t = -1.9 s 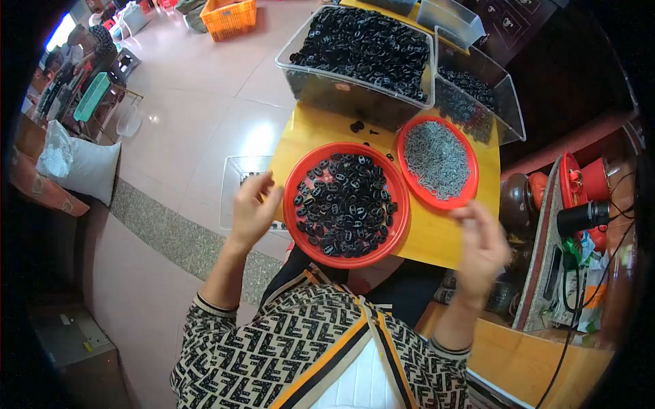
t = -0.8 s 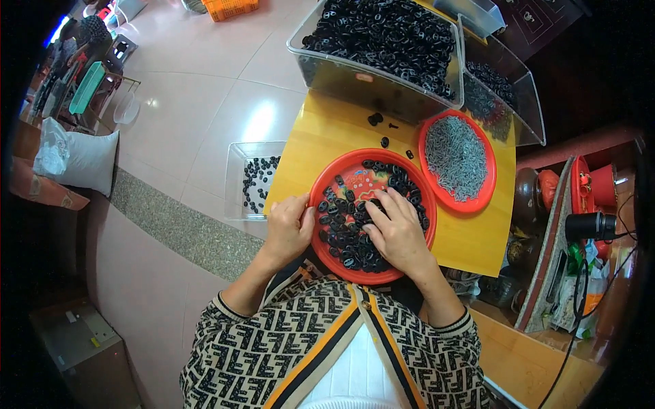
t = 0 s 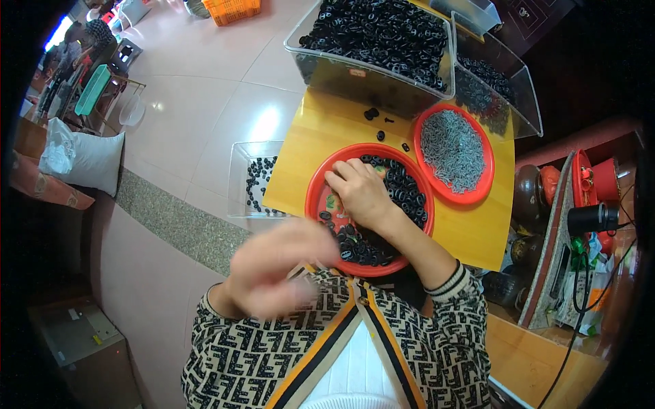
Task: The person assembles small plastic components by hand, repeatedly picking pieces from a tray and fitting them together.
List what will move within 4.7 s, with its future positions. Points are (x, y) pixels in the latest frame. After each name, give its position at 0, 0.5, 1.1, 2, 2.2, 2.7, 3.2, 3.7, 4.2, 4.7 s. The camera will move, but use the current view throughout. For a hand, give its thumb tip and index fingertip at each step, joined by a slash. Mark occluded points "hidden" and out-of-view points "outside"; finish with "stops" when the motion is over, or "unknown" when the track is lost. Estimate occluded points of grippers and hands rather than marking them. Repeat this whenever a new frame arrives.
bunch of small metal springs: hidden hidden hidden (443, 133) (405, 143) (343, 188) hidden hidden hidden hidden
black oval plastic piece: hidden hidden (401, 218) (395, 239) (392, 238) (404, 233) (430, 234) (439, 239) (401, 231) (389, 236)
left hand: (315, 286)/(332, 260) (331, 268)/(340, 260) (350, 177)/(358, 158) (434, 135)/(438, 134) (403, 146)/(408, 144) (328, 190)/(339, 183) (350, 187)/(359, 180) (355, 185)/(363, 179) (345, 190)/(348, 188) (350, 186)/(350, 180)
right hand: (341, 191)/(336, 178) (354, 188)/(354, 182) (403, 217)/(404, 210) (399, 235)/(396, 230) (396, 236)/(395, 230) (407, 235)/(406, 225) (433, 232)/(430, 228) (437, 239)/(439, 232) (398, 236)/(402, 225) (387, 241)/(389, 231)

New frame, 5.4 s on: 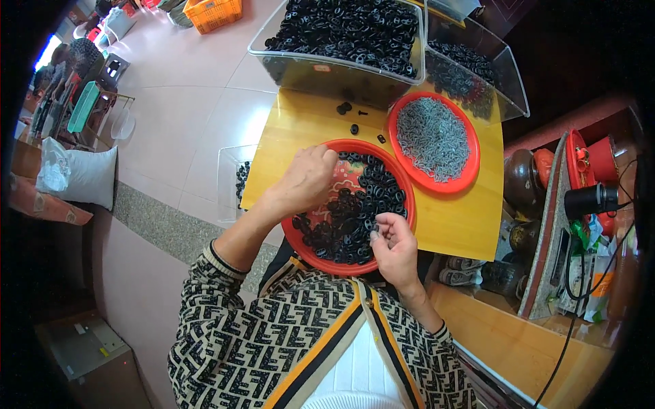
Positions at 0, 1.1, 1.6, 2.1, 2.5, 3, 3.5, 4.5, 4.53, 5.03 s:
black oval plastic piece: (376, 229) (349, 212) (350, 211) (351, 213) (359, 209) (388, 215) (375, 213) (357, 207) stops
small metal spring: hidden (343, 212) (345, 212) (347, 211) (355, 208) (384, 219) (370, 217) (352, 209) stops
black oval plastic piece: hidden hidden hidden hidden hidden hidden (344, 188) (347, 210) stops
left hand: (327, 173)/(331, 167) (340, 214)/(339, 194) (344, 214)/(341, 194) (347, 215)/(345, 196) (350, 208)/(352, 197) (344, 164)/(343, 156) (340, 189)/(346, 177) (342, 216)/(344, 204) stops
right hand: (373, 235)/(374, 222) (353, 218)/(354, 211) (354, 218)/(355, 210) (357, 218)/(359, 211) (360, 213)/(362, 208) (388, 216)/(389, 211) (376, 217)/(373, 205) (359, 211)/(357, 199) (359, 212)/(357, 199) (359, 218)/(362, 206)

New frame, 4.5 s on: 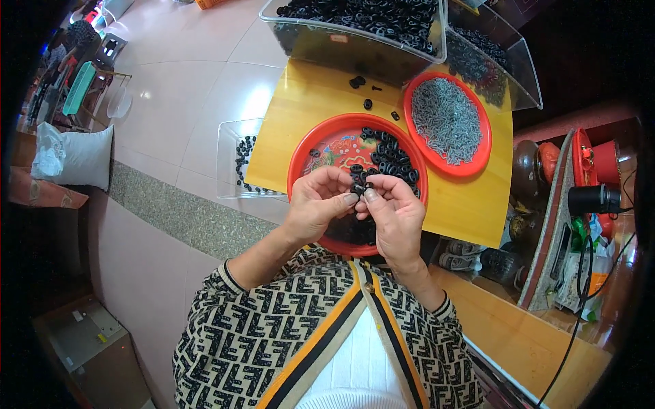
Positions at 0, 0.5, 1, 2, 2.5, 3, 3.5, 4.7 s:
black oval plastic piece: (368, 187) (369, 192) (366, 189) (364, 201) (366, 202) (360, 206) (361, 216) (390, 184)
small metal spring: (363, 189) (362, 193) (361, 197) (358, 203) (360, 204) hidden hidden hidden
black oval plastic piece: (357, 190) (353, 192) (355, 192) (349, 202) (351, 204) (353, 208) (356, 216) (390, 184)
left hand: (352, 195)/(354, 182) (348, 198)/(350, 182) (351, 201)/(353, 187) (343, 210)/(349, 190) (349, 211)/(353, 195) (351, 213)/(355, 197) (358, 221)/(363, 204) (336, 198)/(336, 166)
right hand: (371, 192)/(368, 179) (370, 200)/(373, 187) (370, 193)/(368, 182) (367, 210)/(369, 197) (367, 209)/(370, 199) (366, 210)/(361, 201) (367, 215)/(364, 208) (392, 175)/(392, 179)

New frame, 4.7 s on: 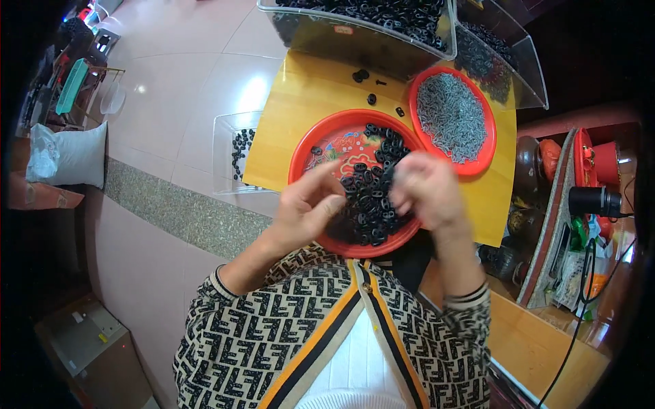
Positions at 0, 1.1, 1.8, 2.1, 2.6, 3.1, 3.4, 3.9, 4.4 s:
black oval plastic piece: hidden hidden hidden (365, 164) (372, 196) (366, 203) (365, 205) (361, 210) (389, 199)
small metal spring: hidden hidden (302, 154) (315, 175) (345, 192) (355, 198) (358, 204) (357, 209) (383, 203)
left hand: (341, 198)/(341, 164) (329, 146)/(331, 135) (300, 155)/(297, 152) (310, 179)/(310, 177) (336, 191)/(341, 189) (349, 202)/(349, 184) (352, 207)/(349, 187) (353, 210)/(352, 200) (348, 161)/(353, 147)
right hand: (400, 176)/(399, 180) (388, 173)/(386, 168) (372, 180)/(366, 174) (375, 182)/(367, 174) (375, 203)/(371, 187) (372, 210)/(367, 196) (367, 214)/(368, 200) (366, 216)/(364, 209) (391, 206)/(391, 198)

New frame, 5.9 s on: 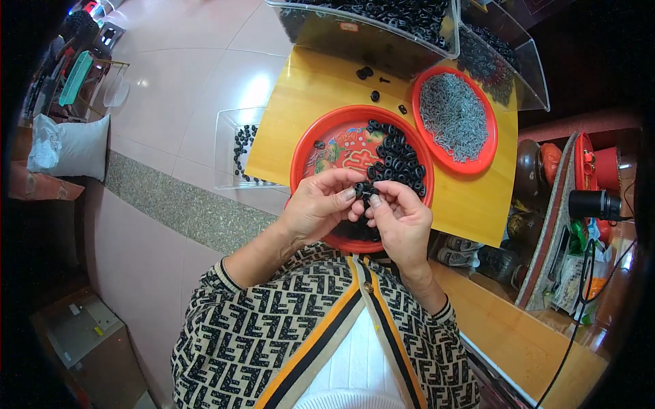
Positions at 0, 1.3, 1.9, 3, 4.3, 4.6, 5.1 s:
left hand: (350, 192)/(361, 177) (360, 208)/(367, 190) (362, 204)/(371, 194) (330, 171)/(335, 159) (339, 157)/(340, 154) (323, 152)/(322, 149) (321, 160)/(323, 154)
right hand: (376, 199)/(375, 184) (377, 200)/(371, 188) (369, 200)/(368, 193) (378, 170)/(375, 162) (376, 143)/(375, 140) (375, 135)/(377, 132) (391, 132)/(391, 130)

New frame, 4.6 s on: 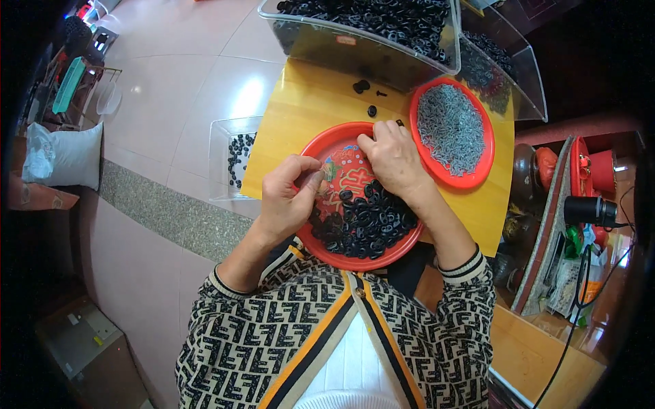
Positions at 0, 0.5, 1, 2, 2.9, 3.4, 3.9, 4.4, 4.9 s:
black oval plastic piece: hidden (385, 147) (405, 177) (389, 211) (363, 208) (361, 209) (360, 209) (396, 205) (396, 209)
small metal spring: hidden hidden hidden hidden (356, 209) (355, 213) (356, 211) (391, 210) (391, 212)
black oval plastic piece: hidden hidden (369, 161) (369, 161) (369, 161) (369, 161) (369, 161) (371, 159) (370, 175)
left hand: (320, 172)/(319, 168) (319, 180)/(320, 174) (319, 179)/(330, 173) (335, 194)/(344, 188) (348, 213)/(352, 188) (347, 216)/(351, 195) (347, 212)/(357, 200) (362, 166)/(372, 150) (368, 181)/(367, 172)
right hand: (372, 151)/(374, 148) (389, 149)/(389, 147) (408, 176)/(406, 176) (393, 211)/(387, 205) (368, 217)/(370, 207) (366, 218)/(369, 209) (365, 215)/(365, 211) (399, 208)/(399, 202) (398, 212)/(398, 204)

